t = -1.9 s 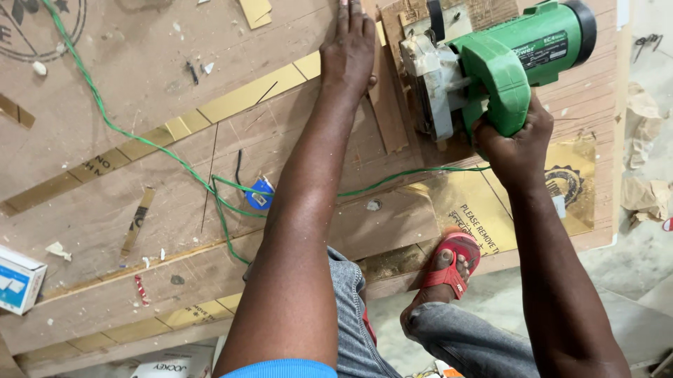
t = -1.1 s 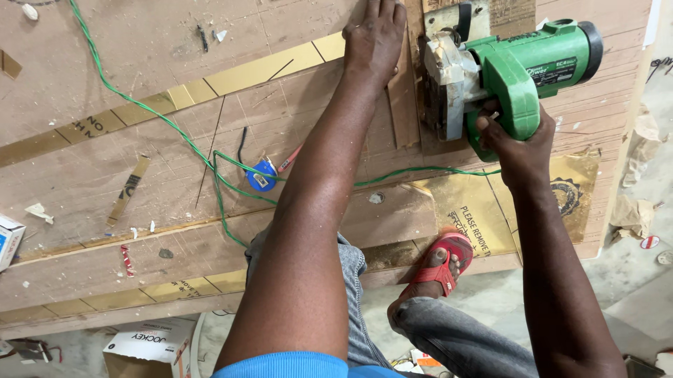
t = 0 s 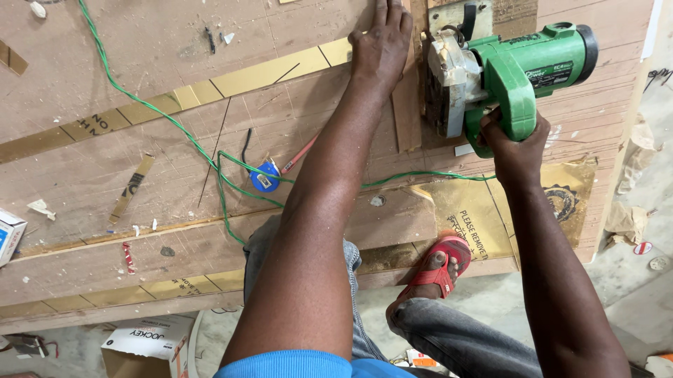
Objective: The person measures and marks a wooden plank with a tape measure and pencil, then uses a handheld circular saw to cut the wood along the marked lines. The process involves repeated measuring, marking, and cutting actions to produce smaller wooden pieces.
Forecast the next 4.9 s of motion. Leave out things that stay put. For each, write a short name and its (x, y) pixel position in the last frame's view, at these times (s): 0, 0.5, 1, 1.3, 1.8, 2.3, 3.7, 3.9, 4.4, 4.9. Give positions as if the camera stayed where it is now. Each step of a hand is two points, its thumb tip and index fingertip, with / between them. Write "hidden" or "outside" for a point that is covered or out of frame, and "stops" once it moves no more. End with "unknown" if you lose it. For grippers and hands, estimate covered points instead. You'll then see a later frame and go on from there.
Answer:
green circular saw: (503, 69) (506, 52) (506, 36) (505, 26) (508, 11) (530, 33) (585, 95) stops
short gold laminate piece with grey back: hidden hidden hidden hidden hidden (440, 4) (440, 4) (440, 4) (440, 4) outside
left hand: (389, 59)/(397, 8) (382, 59)/(402, 9) (391, 50)/(403, 9) (394, 56)/(405, 13) (390, 69)/(405, 9) (399, 71)/(396, 7) (392, 62)/outside (391, 62)/outside (393, 62)/outside (454, 5)/outside
right hand: (484, 121)/(490, 118) (487, 103)/(493, 100) (488, 80)/(493, 78) (488, 67)/(492, 65) (490, 38)/(495, 34) (587, 19)/(585, 8) (468, 194)/(450, 207) (467, 188)/(457, 204) (435, 167)/(460, 127) (429, 165)/(460, 123)

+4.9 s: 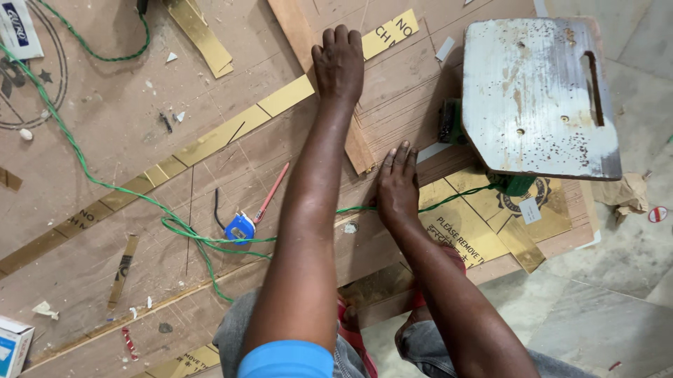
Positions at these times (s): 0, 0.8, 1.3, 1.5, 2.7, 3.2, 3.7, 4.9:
short gold laminate piece with grey back: (383, 37) (177, 194) (214, 245) (217, 228) (245, 212) (187, 229) (171, 228) (166, 226)
blue tape measure: (241, 230) (241, 230) (230, 204) (223, 185) (209, 280) (270, 235) (288, 262) (303, 261)
left hand: (358, 56)/(352, 41) (138, 219)/(128, 209) (140, 276)/(106, 257) (127, 262)/(111, 237) (191, 250)/(173, 224) (95, 285)/(82, 269) outside/(20, 244) outside/(45, 240)
right hand: (381, 191)/(395, 150) (309, 162)/(309, 160) (249, 222)/(238, 203) (234, 194)/(225, 166) (232, 248)/(187, 216) (258, 222)/(263, 191) (280, 242)/(298, 232) (283, 246)/(296, 236)

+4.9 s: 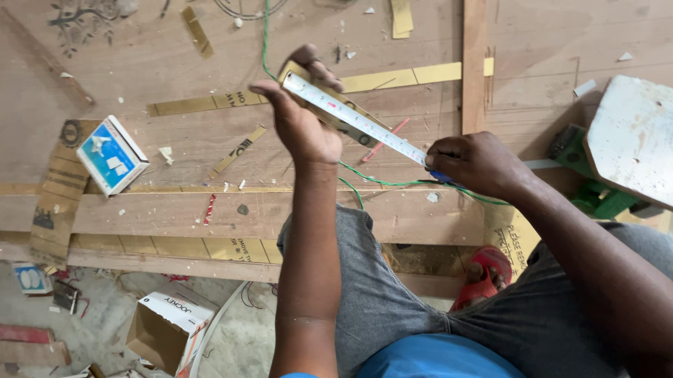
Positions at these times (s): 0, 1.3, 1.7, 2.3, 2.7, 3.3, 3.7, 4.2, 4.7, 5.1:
blue tape measure: (444, 175) (449, 180) (447, 183) (447, 183) (435, 179) (433, 188) (432, 191) (439, 193) (444, 198) (444, 199)
left hand: (252, 87)/(309, 53) (251, 91)/(303, 49) (249, 90)/(301, 50) (247, 91)/(298, 51) (240, 95)/(301, 52) (233, 94)/(315, 62) (236, 85)/(316, 69) (246, 79)/(321, 76) (248, 80)/(317, 83) (249, 79)/(317, 84)
right hand: (428, 160)/(431, 163) (426, 161)/(427, 164) (422, 165)/(422, 165) (420, 164)/(421, 164) (418, 162)/(420, 166) (412, 171)/(419, 174) (416, 175)/(418, 178) (416, 176)/(417, 180) (413, 182)/(415, 185) (412, 183)/(414, 186)

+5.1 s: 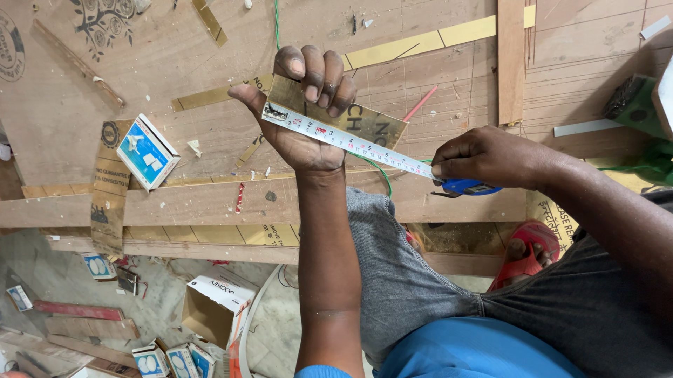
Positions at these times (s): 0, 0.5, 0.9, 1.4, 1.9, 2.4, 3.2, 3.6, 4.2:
short gold laminate piece with grey back: (336, 113) (333, 114) (333, 113) (332, 114) (319, 119) (317, 134) (410, 136) (430, 128) (469, 60)
blue tape measure: (467, 186) (466, 186) (467, 185) (467, 185) (472, 159) (471, 151) (501, 108) (494, 112) (551, 74)
left hand: (223, 89)/(299, 84) (220, 90)/(295, 86) (220, 90)/(292, 86) (216, 92)/(294, 84) (205, 96)/(288, 70) (206, 105)/(293, 73) (419, 96)/(419, 89) (441, 102)/(439, 93) (410, 108)/(412, 105)
right hand: (428, 172)/(432, 172) (426, 172)/(431, 173) (427, 171)/(432, 171) (427, 170)/(432, 173) (440, 135)/(442, 143) (446, 128)/(452, 136) (462, 100)/(460, 85) (476, 79)/(472, 77) (564, 16)/(555, 15)

